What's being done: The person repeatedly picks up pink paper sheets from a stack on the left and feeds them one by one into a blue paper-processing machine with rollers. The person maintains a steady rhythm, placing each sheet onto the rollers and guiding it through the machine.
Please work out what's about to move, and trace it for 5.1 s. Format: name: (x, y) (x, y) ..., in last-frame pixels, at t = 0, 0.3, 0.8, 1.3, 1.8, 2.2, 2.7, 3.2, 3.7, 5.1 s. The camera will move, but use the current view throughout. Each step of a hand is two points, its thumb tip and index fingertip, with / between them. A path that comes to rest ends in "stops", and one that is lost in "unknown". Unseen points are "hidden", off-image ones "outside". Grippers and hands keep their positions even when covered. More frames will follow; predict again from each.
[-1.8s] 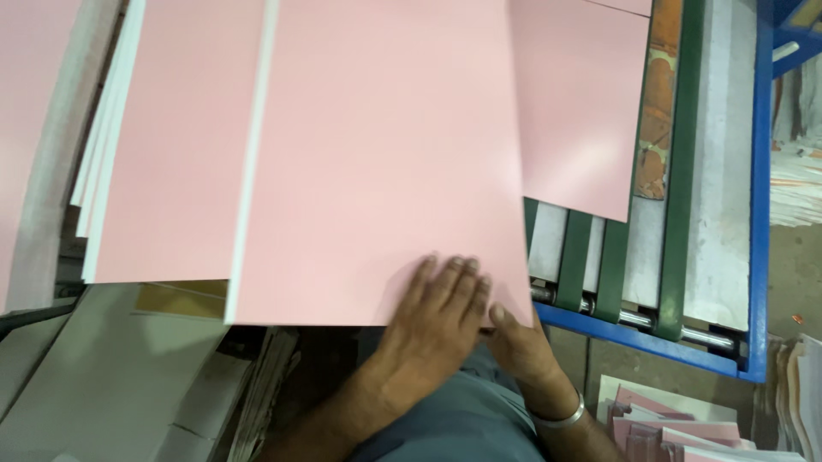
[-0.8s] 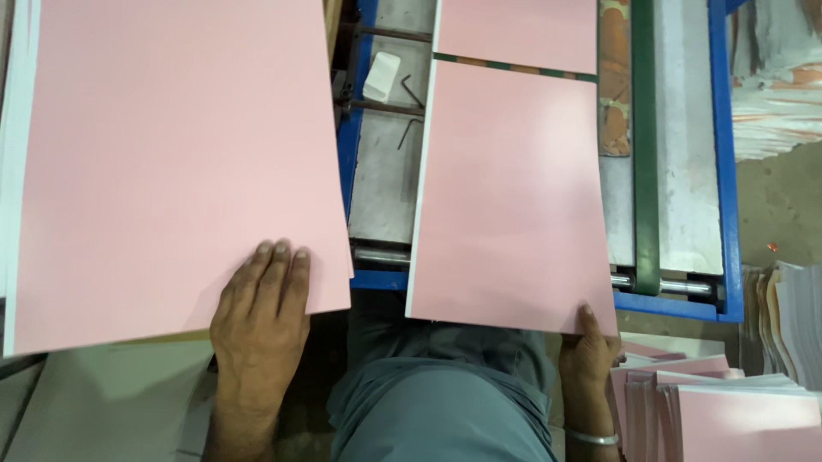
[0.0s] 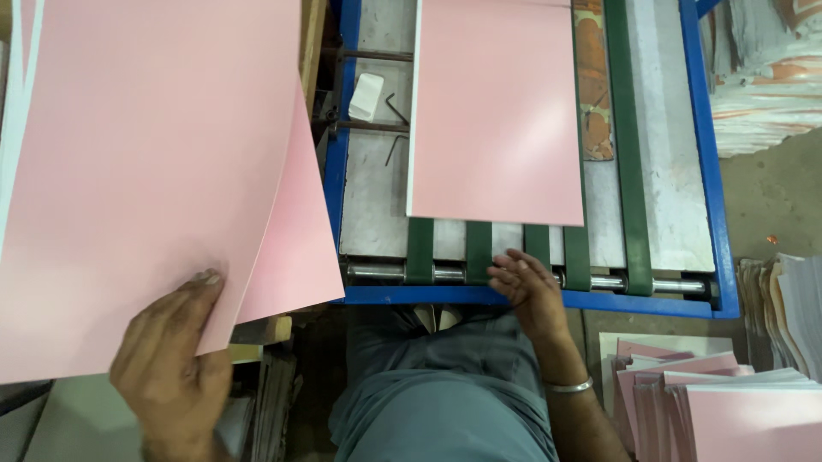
pink paper sheet: (144, 173) (319, 164) (505, 163) (507, 209) (510, 142) (550, 80) (550, 80) (550, 80) (550, 80) hidden
pink paper sheet: hidden (99, 167) (99, 167) (177, 157) (186, 164) (174, 151) (410, 147) (529, 211) (513, 165) (488, 16)
pink paper sheet: hidden hidden hidden hidden hidden hidden (249, 133) (249, 133) (187, 158) (499, 178)
left hand: (234, 312)/(223, 274) (434, 336)/(425, 283) (289, 292)/(291, 253) (278, 298)/(284, 266) (290, 314)/(294, 274) (237, 309)/(233, 261) (389, 322)/(366, 272) (285, 289)/(280, 263) (276, 282)/(272, 264) (263, 273)/(260, 252)
right hand: (523, 261)/(509, 248) (451, 310)/(433, 284) (595, 266)/(598, 250) (588, 323)/(592, 312) (577, 232)/(576, 224) (539, 249)/(523, 238) (518, 256)/(511, 241) (592, 322)/(590, 311) (584, 263)/(585, 255) (590, 277)/(597, 265)

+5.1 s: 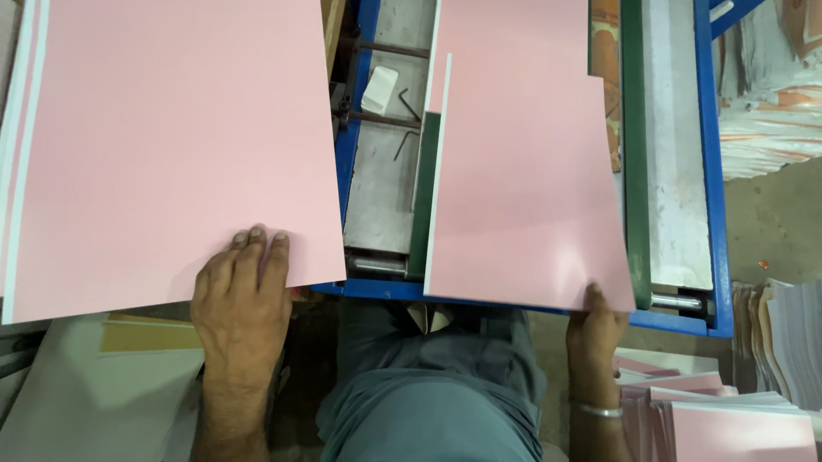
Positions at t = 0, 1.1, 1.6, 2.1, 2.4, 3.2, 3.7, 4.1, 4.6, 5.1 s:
pink paper sheet: (524, 182) (545, 22) (545, 22) (545, 22) (545, 22) (545, 22) hidden hidden hidden hidden
pink paper sheet: (177, 141) (201, 131) (369, 157) (533, 182) (519, 216) (513, 23) stops
pink paper sheet: hidden hidden (175, 124) (175, 124) (224, 126) (198, 135) (349, 163) (516, 172) (508, 208) (513, 145)
pink paper sheet: hidden hidden hidden hidden hidden hidden (129, 143) (129, 143) (191, 141) (184, 148)
left hand: (278, 260)/(276, 238) (275, 297)/(274, 246) (455, 340)/(443, 293) (286, 268)/(271, 236) (270, 268)/(279, 245) (272, 291)/(269, 248) (447, 341)/(436, 293) (287, 262)/(278, 231) (276, 265)/(284, 251) (285, 277)/(290, 251)
right hand: (594, 286)/(603, 275) (538, 275)/(525, 263) (474, 289)/(463, 261) (590, 287)/(600, 275) (571, 338)/(577, 326) (541, 266)/(526, 256) (482, 284)/(473, 263) (588, 274)/(600, 260) (574, 329)/(580, 319) (564, 249)/(556, 241)

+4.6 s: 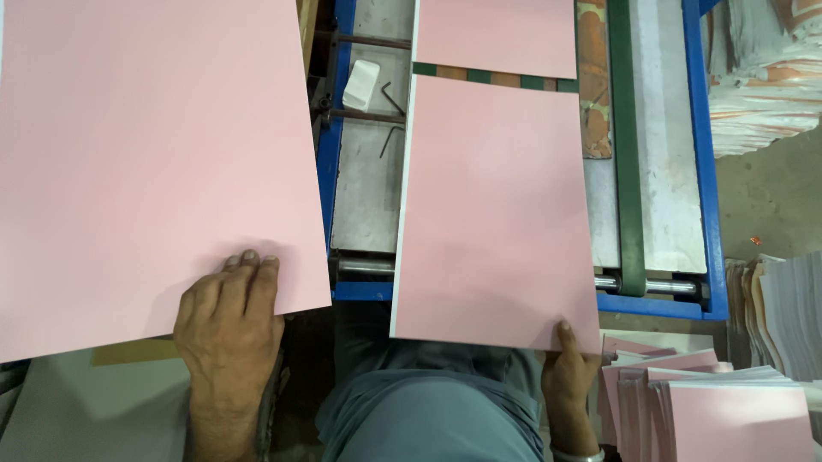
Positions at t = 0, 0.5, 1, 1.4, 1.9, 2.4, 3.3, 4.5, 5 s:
pink paper sheet: (496, 208) (499, 144) (510, 78) (510, 78) (510, 78) (510, 78) hidden hidden hidden
pink paper sheet: (157, 154) (150, 161) (253, 169) (429, 151) (495, 219) (498, 163) (519, 75) (519, 75) hidden
pink paper sheet: hidden hidden (149, 149) (149, 149) (149, 149) (157, 150) (330, 171) (504, 164) (483, 22)
pink paper sheet: hidden hidden hidden hidden hidden hidden (78, 139) (164, 148) (179, 153)
left hand: (262, 274)/(269, 259) (271, 285)/(275, 259) (373, 310)/(376, 269) (345, 291)/(310, 245) (269, 274)/(263, 248) (272, 275)/(272, 255) (432, 337)/(418, 284) (272, 267)/(269, 248) (276, 300)/(279, 243)
right hand: (566, 325)/(572, 315) (554, 246)/(546, 238) (477, 306)/(449, 275) (549, 259)/(551, 244) (571, 332)/(575, 318) (568, 261)/(574, 252) (480, 283)/(464, 260) (572, 260)/(576, 251) (492, 279)/(473, 261)

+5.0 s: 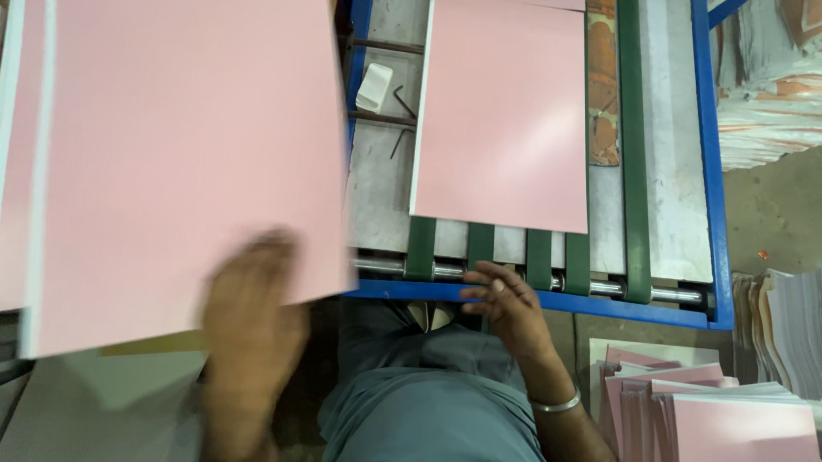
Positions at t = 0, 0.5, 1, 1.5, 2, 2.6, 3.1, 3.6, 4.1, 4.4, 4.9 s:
pink paper sheet: (193, 154) (428, 165) (504, 212) (503, 177) (510, 22) (510, 22) (510, 22) (510, 22) (510, 22) hidden hidden
pink paper sheet: (23, 154) (23, 154) (174, 148) (178, 149) (181, 151) (353, 154) (518, 193) (509, 177) (505, 106) stops
pink paper sheet: hidden hidden hidden hidden hidden (127, 141) (127, 141) (180, 136) (171, 141) (252, 156) (456, 158)
left hand: (284, 300)/(288, 243) (346, 278)/(317, 225) (289, 252)/(293, 234) (285, 259)/(296, 240) (278, 281)/(278, 236) (464, 342)/(460, 283) (294, 260)/(288, 222) (271, 274)/(273, 238) (260, 289)/(264, 241) (363, 298)/(371, 252) (305, 266)/(273, 216)
right hand: (497, 282)/(479, 263) (554, 260)/(557, 242) (582, 318)/(588, 303) (576, 275)/(582, 267) (509, 277)/(494, 260) (483, 287)/(476, 265) (594, 301)/(604, 288) (575, 286)/(578, 278) (534, 264)/(520, 255) (479, 312)/(452, 280) (575, 256)/(582, 239)

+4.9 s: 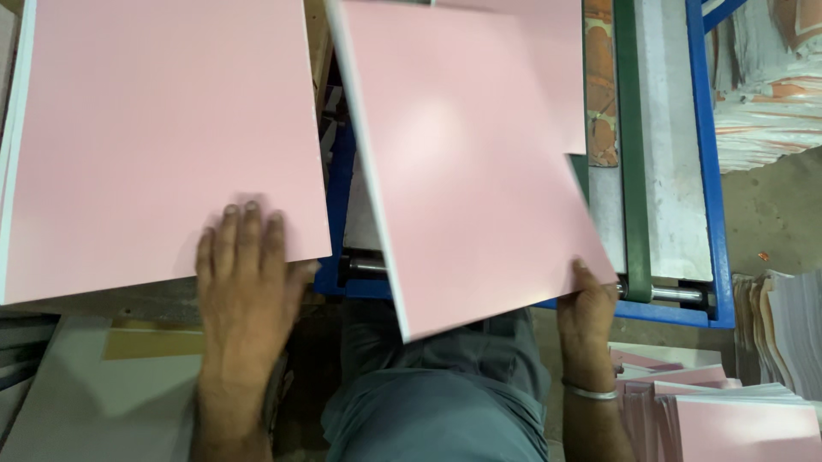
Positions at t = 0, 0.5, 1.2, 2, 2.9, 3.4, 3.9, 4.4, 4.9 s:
pink paper sheet: (465, 160) (515, 217) (541, 17) (541, 17) (541, 17) (541, 17) hidden hidden hidden
pink paper sheet: (167, 135) (189, 135) (198, 137) (474, 161) (523, 186) (525, 21) stops
pink paper sheet: hidden hidden hidden (179, 127) (200, 131) (187, 131) (377, 170) (526, 190) (511, 199)
pink paper sheet: hidden hidden hidden hidden hidden hidden (136, 127) (191, 132) (193, 134)
left hand: (313, 266)/(283, 217) (283, 256)/(290, 236) (283, 289)/(285, 244) (323, 264)/(293, 217) (288, 263)/(292, 246) (265, 273)/(266, 233) (434, 323)/(424, 274) (297, 258)/(301, 236) (288, 263)/(286, 247)
right hand: (579, 259)/(586, 242) (581, 338)/(586, 326) (535, 275)/(522, 264) (577, 263)/(584, 246) (577, 296)/(586, 292) (531, 277)/(516, 266) (501, 277)/(494, 258) (595, 297)/(600, 285) (580, 308)/(582, 300)

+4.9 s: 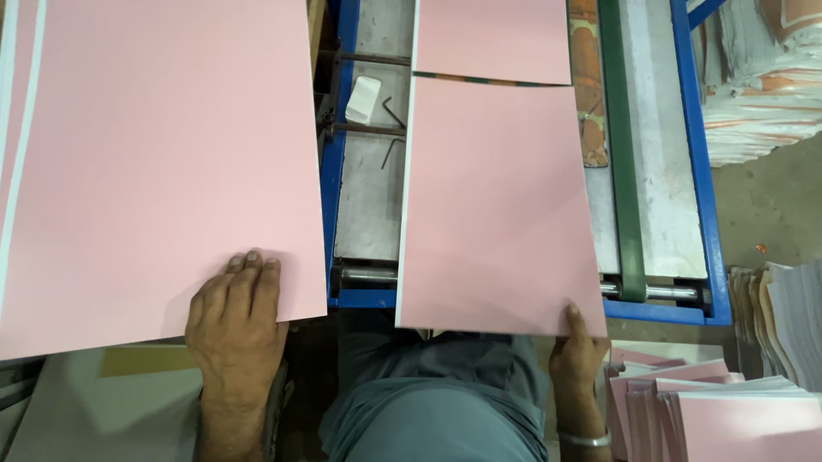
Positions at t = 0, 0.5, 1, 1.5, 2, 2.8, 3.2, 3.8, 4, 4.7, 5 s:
pink paper sheet: (497, 203) (498, 140) (493, 29) (493, 29) (493, 29) (493, 29) hidden hidden hidden hidden hidden
pink paper sheet: (167, 154) (174, 157) (324, 176) (509, 180) (496, 206) (487, 31) stops
pink paper sheet: hidden hidden (97, 150) (97, 150) (162, 153) (170, 153) (317, 168) (505, 187) (497, 215) (506, 146) (492, 109)
pink paper sheet: hidden hidden hidden hidden hidden hidden (99, 158) (172, 153) (168, 153) (197, 154) (227, 165)
left hand: (274, 277)/(271, 261) (266, 307)/(268, 260) (453, 346)/(435, 285) (283, 269)/(283, 240) (270, 275)/(277, 261) (267, 305)/(263, 262) (423, 329)/(421, 283) (291, 279)/(289, 248) (301, 292)/(277, 251) (294, 299)/(293, 254) (340, 299)/(343, 252)
right hand: (573, 308)/(575, 299) (543, 271)/(531, 263) (459, 303)/(443, 276) (585, 278)/(593, 265) (569, 323)/(571, 315) (520, 288)/(504, 275) (455, 297)/(435, 278) (587, 282)/(593, 265) (581, 322)/(584, 306) (549, 261)/(539, 253) (487, 288)/(467, 268)

